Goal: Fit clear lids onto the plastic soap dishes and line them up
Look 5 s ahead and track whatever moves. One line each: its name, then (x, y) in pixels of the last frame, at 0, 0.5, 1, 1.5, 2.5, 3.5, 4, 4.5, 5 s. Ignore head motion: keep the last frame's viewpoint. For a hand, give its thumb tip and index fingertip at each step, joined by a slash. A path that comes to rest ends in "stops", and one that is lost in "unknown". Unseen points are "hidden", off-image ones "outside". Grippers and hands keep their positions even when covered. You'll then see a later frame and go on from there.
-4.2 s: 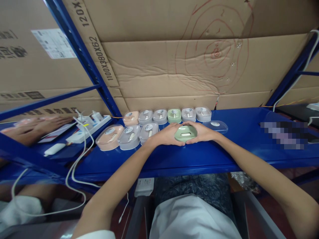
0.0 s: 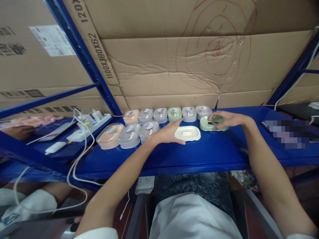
green soap dish tray: (212, 123) (212, 123) (212, 123) (212, 122) (191, 128) (188, 130) stops
right hand: (214, 129)/(210, 122) (212, 129)/(210, 122) (213, 130)/(210, 122) (213, 129)/(210, 120) (192, 137)/(188, 121) (187, 140)/(182, 124) stops

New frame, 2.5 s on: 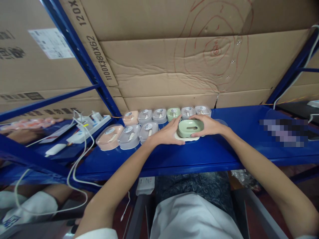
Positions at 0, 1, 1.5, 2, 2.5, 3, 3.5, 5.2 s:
left hand: (185, 145)/(183, 113) (185, 144)/(185, 117) (185, 144)/(186, 118) (184, 144)/(186, 119) (185, 144)/(185, 120) (185, 144)/(186, 122) (185, 145)/(187, 125) (185, 143)/(187, 125)
right hand: (191, 137)/(187, 122) (186, 140)/(181, 125) stops

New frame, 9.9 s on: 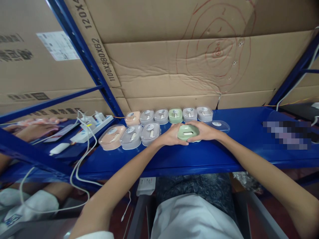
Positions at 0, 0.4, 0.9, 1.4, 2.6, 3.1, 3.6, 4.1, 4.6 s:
clear lid with round sticker: (218, 125) (218, 125) (218, 125) (218, 125) (217, 122) (195, 122) (190, 128) stops
left hand: (189, 145)/(188, 131) (189, 145)/(189, 130) (189, 145)/(190, 130) (189, 144)/(189, 126) (187, 143)/(188, 121) (188, 144)/(187, 116) stops
right hand: (187, 142)/(183, 127) (188, 142)/(183, 128) (188, 142)/(182, 127) (189, 139)/(183, 124) (215, 126)/(216, 120) (193, 131)/(192, 119) (188, 137)/(188, 125) stops

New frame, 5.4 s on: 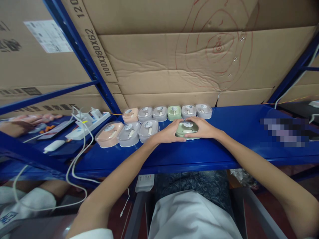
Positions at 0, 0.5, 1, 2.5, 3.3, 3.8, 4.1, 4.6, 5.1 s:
green soap dish tray: (187, 130) (187, 130) (187, 130) (171, 130) (169, 129) stops
clear lid with round sticker: (187, 126) (187, 126) (187, 127) (171, 127) (169, 126) stops
lavender soap dish tray: (203, 112) (203, 112) (203, 112) (203, 112) (206, 113) (211, 117) (207, 124) (202, 130) (200, 130)
clear lid with round sticker: (203, 108) (203, 108) (203, 108) (203, 108) (206, 110) (211, 115) (207, 121) (201, 127) (200, 127)
left hand: (187, 141)/(187, 122) (187, 142)/(187, 122) (187, 142)/(188, 122) (178, 139)/(173, 125) (175, 135)/(174, 121) (185, 133)/(180, 113) (198, 129)/(195, 108) (200, 141)/(201, 121) (200, 141)/(195, 120)
right hand: (185, 137)/(183, 123) (184, 138)/(183, 123) (184, 137)/(183, 122) (193, 116)/(192, 114) (201, 116)/(210, 109) (207, 123)/(213, 113) (213, 131)/(203, 116) (203, 138)/(194, 124) (200, 139)/(196, 120)

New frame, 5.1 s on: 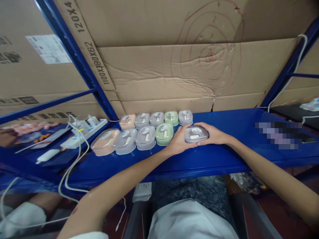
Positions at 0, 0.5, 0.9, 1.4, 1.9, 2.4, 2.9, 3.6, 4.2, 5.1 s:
lavender soap dish tray: (196, 135) (198, 137) (199, 139) (199, 139) (200, 138) (200, 139) (200, 138) (200, 139) (203, 131) (222, 130)
clear lid with round sticker: (196, 132) (199, 133) (200, 136) (200, 135) (216, 117) (213, 120) (216, 121) stops
right hand: (197, 144)/(192, 125) (202, 146)/(198, 127) (203, 148)/(199, 130) (203, 147)/(198, 130) (214, 122)/(217, 115) (210, 125)/(217, 120) (212, 127)/(210, 116) (206, 147)/(200, 137) (208, 134)/(205, 130) (222, 135)/(224, 129)

